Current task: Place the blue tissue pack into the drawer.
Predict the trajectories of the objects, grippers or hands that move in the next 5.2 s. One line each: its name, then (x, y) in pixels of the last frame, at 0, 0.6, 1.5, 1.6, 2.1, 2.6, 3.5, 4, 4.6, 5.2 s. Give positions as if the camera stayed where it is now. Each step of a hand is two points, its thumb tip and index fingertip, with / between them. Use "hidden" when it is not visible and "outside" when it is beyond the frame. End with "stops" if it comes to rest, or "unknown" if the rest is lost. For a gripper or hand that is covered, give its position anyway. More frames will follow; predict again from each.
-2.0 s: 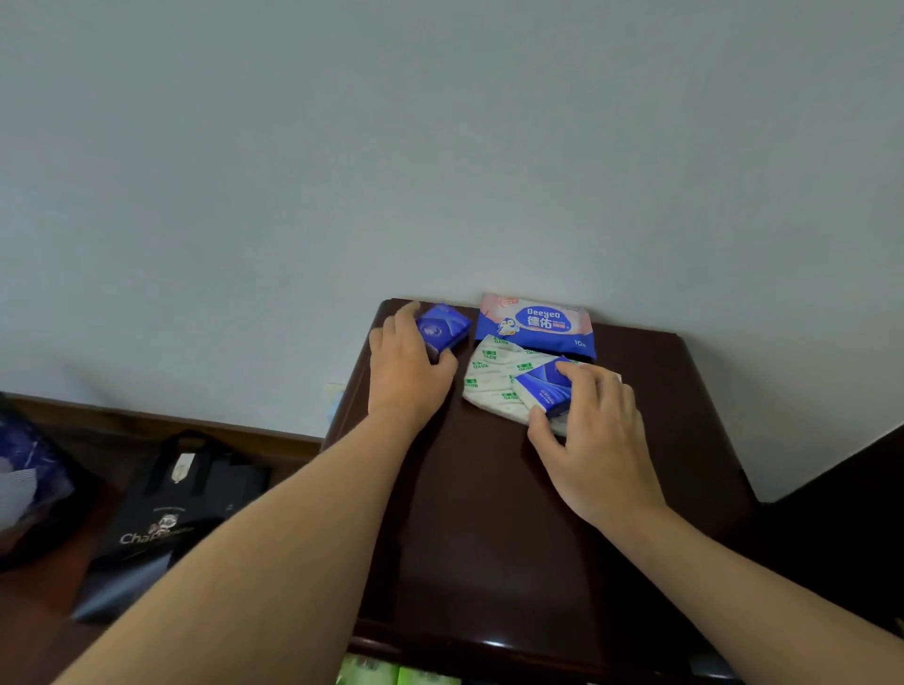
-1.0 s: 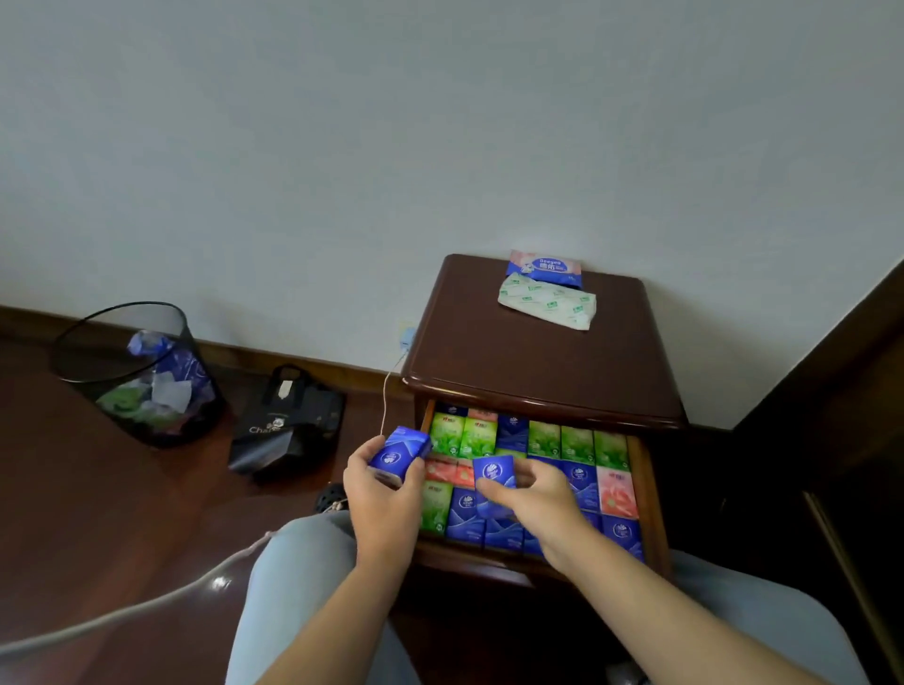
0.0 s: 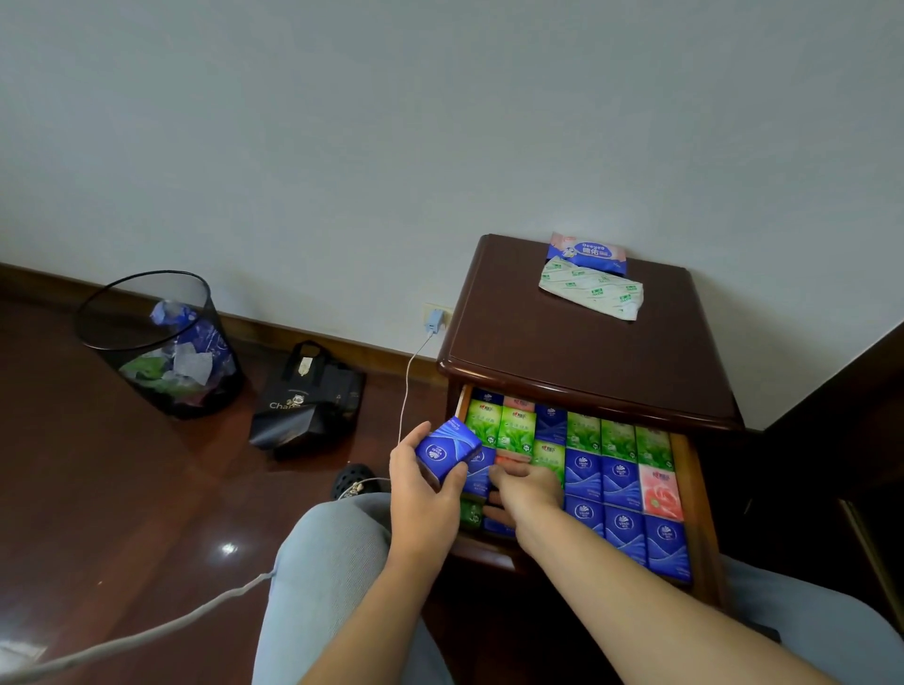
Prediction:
blue pocket tissue pack: (446, 446) (525, 494) (511, 480) (511, 480) (512, 466) (512, 462) (515, 448) (520, 416) stops
blue pocket tissue pack: (477, 470) (474, 466) (474, 469) (474, 468) (476, 465) (476, 463) (478, 443) (486, 404) stops
left hand: (460, 465)/(428, 426) (472, 493)/(465, 426) (466, 496)/(453, 441) (467, 496)/(454, 440) (475, 483)/(446, 431) (473, 477)/(448, 425) (471, 469)/(450, 425) (477, 472)/(450, 424) (497, 415)/(494, 371) (564, 352)/(535, 318)
right hand: (491, 471)/(491, 472) (529, 499)/(541, 485) (501, 514)/(528, 493) (493, 521)/(527, 489) (488, 490)/(529, 450) (478, 500)/(533, 438) (477, 466)/(533, 440) (493, 423)/(536, 413) (561, 418)/(574, 454) (596, 320)/(637, 281)

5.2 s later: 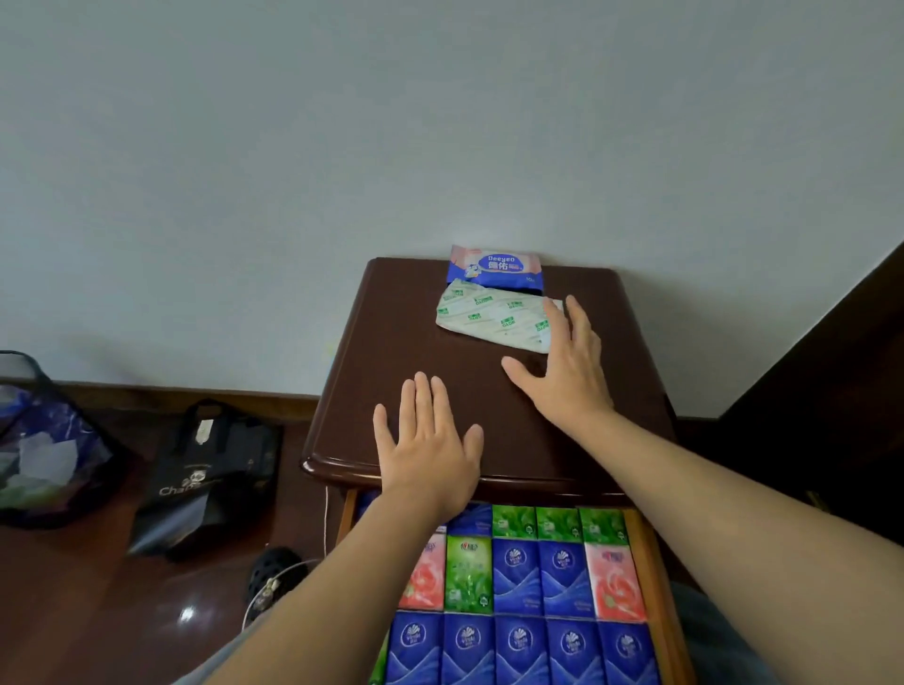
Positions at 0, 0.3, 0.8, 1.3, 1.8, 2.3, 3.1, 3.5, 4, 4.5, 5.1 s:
white and green tissue pack: (497, 316) (493, 320) (515, 484) (529, 548) (526, 547) (541, 526) stops
pink and blue wet wipes pack: (494, 268) (494, 268) (494, 268) (494, 268) (494, 268) (494, 268) (494, 268) (494, 268) (491, 272) (515, 456) (535, 603)
left hand: (469, 418)/(429, 373) (472, 409)/(421, 366) (484, 534)/(461, 477) (494, 631)/(484, 543) (479, 633)/(494, 586) (502, 604)/(501, 523) (473, 470)/(462, 432) (460, 403)/(434, 358) (464, 357)/(434, 315) (509, 489)/(487, 426) (479, 645)/(486, 570)
right hand: (508, 362)/(551, 305) (507, 347)/(516, 323) (563, 522)/(543, 472) (588, 574)/(564, 520) (573, 624)/(560, 561) (580, 550)/(576, 498) (568, 482)/(565, 457) (495, 357)/(528, 309) (475, 289)/(500, 267) (506, 491)/(530, 424) (563, 658)/(550, 578)

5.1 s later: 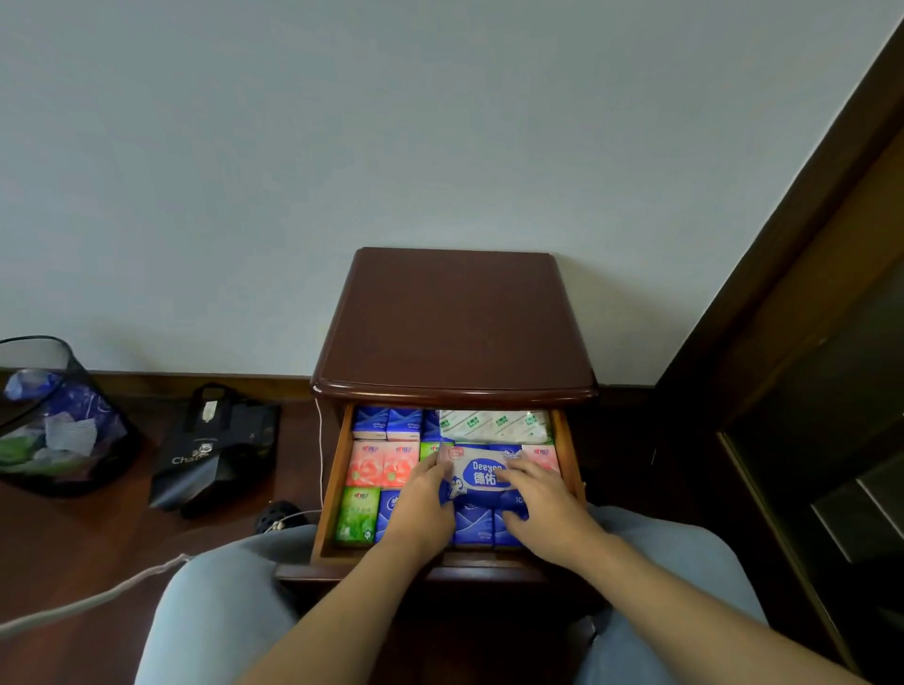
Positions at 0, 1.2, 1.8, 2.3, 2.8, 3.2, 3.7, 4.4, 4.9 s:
wooden drawer full of pocket tissue packs: (452, 494) (452, 494) (458, 445) (459, 419) (457, 409) stops
wooden drawer with tissue box and packs: hidden hidden (457, 530) (457, 530) (457, 530) (457, 530) (448, 526) (450, 509) (448, 473)
left hand: (444, 501)/(449, 458) (443, 575)/(447, 554) (418, 548)/(424, 492) (427, 506)/(425, 433) (430, 479)/(425, 413) (432, 483)/(432, 426) (437, 619)/(444, 562) (404, 591)/(426, 556) (415, 591)/(428, 546)
right hand: (503, 511)/(496, 464) (519, 573)/(518, 545) (520, 516)/(518, 496) (508, 495)/(508, 437) (501, 474)/(504, 416) (488, 485)/(492, 451) (491, 624)/(493, 583) (505, 581)/(502, 563) (501, 549)/(494, 542)

